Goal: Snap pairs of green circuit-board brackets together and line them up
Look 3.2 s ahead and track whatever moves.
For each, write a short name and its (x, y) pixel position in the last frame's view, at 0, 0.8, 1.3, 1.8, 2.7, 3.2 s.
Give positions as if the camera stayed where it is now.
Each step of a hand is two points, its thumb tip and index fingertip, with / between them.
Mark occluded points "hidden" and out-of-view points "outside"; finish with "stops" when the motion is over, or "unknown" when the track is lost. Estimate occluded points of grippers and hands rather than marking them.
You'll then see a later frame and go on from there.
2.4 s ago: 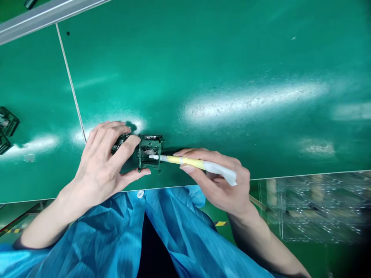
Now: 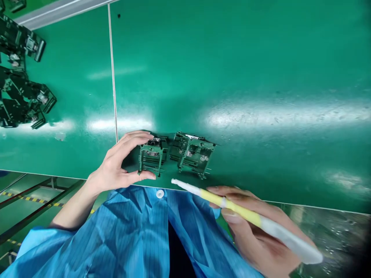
green circuit-board bracket: (152, 155) (156, 182) (162, 197) (158, 186) (158, 202) (151, 197)
left hand: (153, 177)/(151, 139) (154, 205)/(153, 165) (156, 209)/(162, 181) (161, 214)/(158, 172) (155, 227)/(158, 180) (152, 221)/(152, 177)
right hand: (220, 203)/(226, 200) (189, 203)/(187, 201) (198, 210)/(202, 206) (203, 209)/(205, 210) (188, 212)/(185, 211) (190, 203)/(190, 203)

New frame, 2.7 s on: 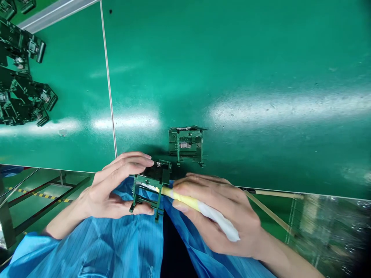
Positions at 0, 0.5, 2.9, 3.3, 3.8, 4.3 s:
green circuit-board bracket: (187, 144) (187, 144) (187, 144) (172, 154) (173, 177) (170, 175)
green circuit-board bracket: (151, 186) (144, 181) (139, 146) (144, 148) (139, 155) (139, 156)
left hand: (150, 210)/(149, 164) (147, 205)/(143, 160) (141, 166)/(135, 127) (147, 164)/(140, 128) (143, 181)/(137, 131) (142, 176)/(136, 131)
right hand: (180, 196)/(175, 192) (183, 188)/(181, 186) (213, 160)/(297, 114) (172, 164)/(176, 131) (161, 188)/(168, 152) (161, 185)/(168, 151)

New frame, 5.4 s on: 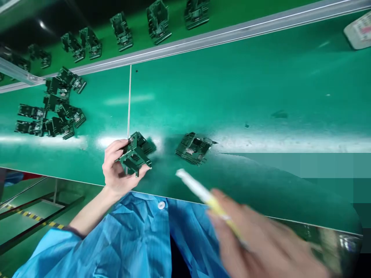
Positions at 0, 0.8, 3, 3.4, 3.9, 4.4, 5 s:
yellow and white wrapped cleaning stick: hidden (143, 196) (301, 146) (304, 153) stops
green circuit-board bracket: (195, 148) (195, 148) (195, 148) (195, 148) (184, 171) (181, 182) (192, 179)
green circuit-board bracket: (137, 154) (132, 157) (142, 161) (148, 162) (155, 169) (155, 177) (155, 174)
left hand: (150, 166)/(124, 149) (152, 174)/(118, 158) (149, 180)/(132, 149) (152, 176)/(147, 148) (159, 185)/(156, 153) (158, 193)/(156, 158) (157, 190)/(155, 157)

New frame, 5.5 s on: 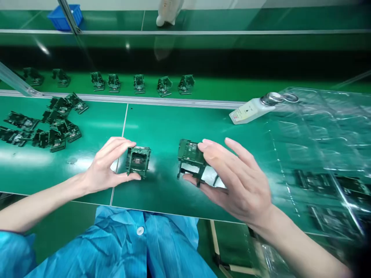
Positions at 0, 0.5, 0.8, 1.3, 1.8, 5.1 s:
green circuit-board bracket: (192, 160) (185, 163) (185, 166) (183, 170) (188, 174) hidden
green circuit-board bracket: (138, 161) (141, 167) (143, 170) (143, 167) (140, 164) hidden
left hand: (142, 176)/(140, 143) (146, 183)/(145, 149) (147, 184)/(148, 156) (146, 181)/(149, 154) (134, 171)/(139, 180) unknown
right hand: (186, 172)/(189, 159) (180, 174)/(185, 153) (177, 180)/(188, 152) (175, 184)/(187, 157) (186, 185)/(188, 191) outside

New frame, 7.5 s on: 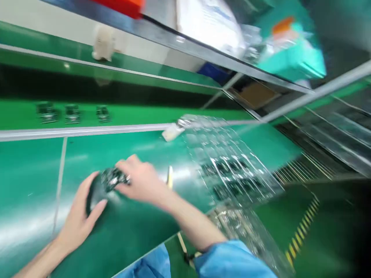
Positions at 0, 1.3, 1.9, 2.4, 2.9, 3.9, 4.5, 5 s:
green circuit-board bracket: (97, 192) (87, 232) (88, 234) (106, 234) (100, 230) (82, 245) (86, 243) (100, 246)
green circuit-board bracket: (117, 178) (109, 228) (112, 229) (125, 236) (131, 225) (106, 245) (115, 241) (123, 231)
left hand: (103, 198)/(97, 175) (80, 223)/(86, 221) (83, 226)/(90, 220) (120, 229)/(132, 215) (84, 234)/(90, 205) (85, 275)/(88, 219) (88, 268)/(88, 218) (106, 270)/(113, 217)
right hand: (115, 183)/(117, 164) (107, 239)/(111, 207) (109, 245)/(114, 212) (118, 244)/(130, 214) (125, 239)/(134, 210) (117, 256)/(107, 234) (113, 254)/(116, 221) (118, 250)/(123, 209)

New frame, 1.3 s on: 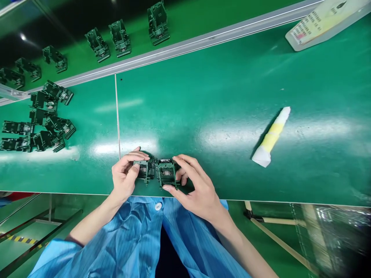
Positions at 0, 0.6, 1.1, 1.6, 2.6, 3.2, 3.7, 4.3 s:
green circuit-board bracket: (145, 169) (146, 171) (158, 179) (154, 172) (141, 177) (145, 177) (154, 187) (150, 182)
green circuit-board bracket: (167, 173) (170, 175) (185, 192) (195, 181) (160, 188) (170, 189) (183, 182) (178, 185)
left hand: (139, 160)/(144, 160) (142, 164)/(148, 161) (178, 180)/(197, 171) (139, 171)/(140, 147) (145, 200)/(145, 159) (147, 195)/(144, 158) (161, 207)/(166, 165) (148, 197)/(146, 164)
right hand: (166, 181)/(169, 155) (167, 187)/(172, 161) (176, 193)/(194, 169) (186, 190)/(202, 166) (173, 202)/(162, 179) (170, 198)/(171, 171) (176, 197)/(184, 160) (173, 197)/(186, 164)

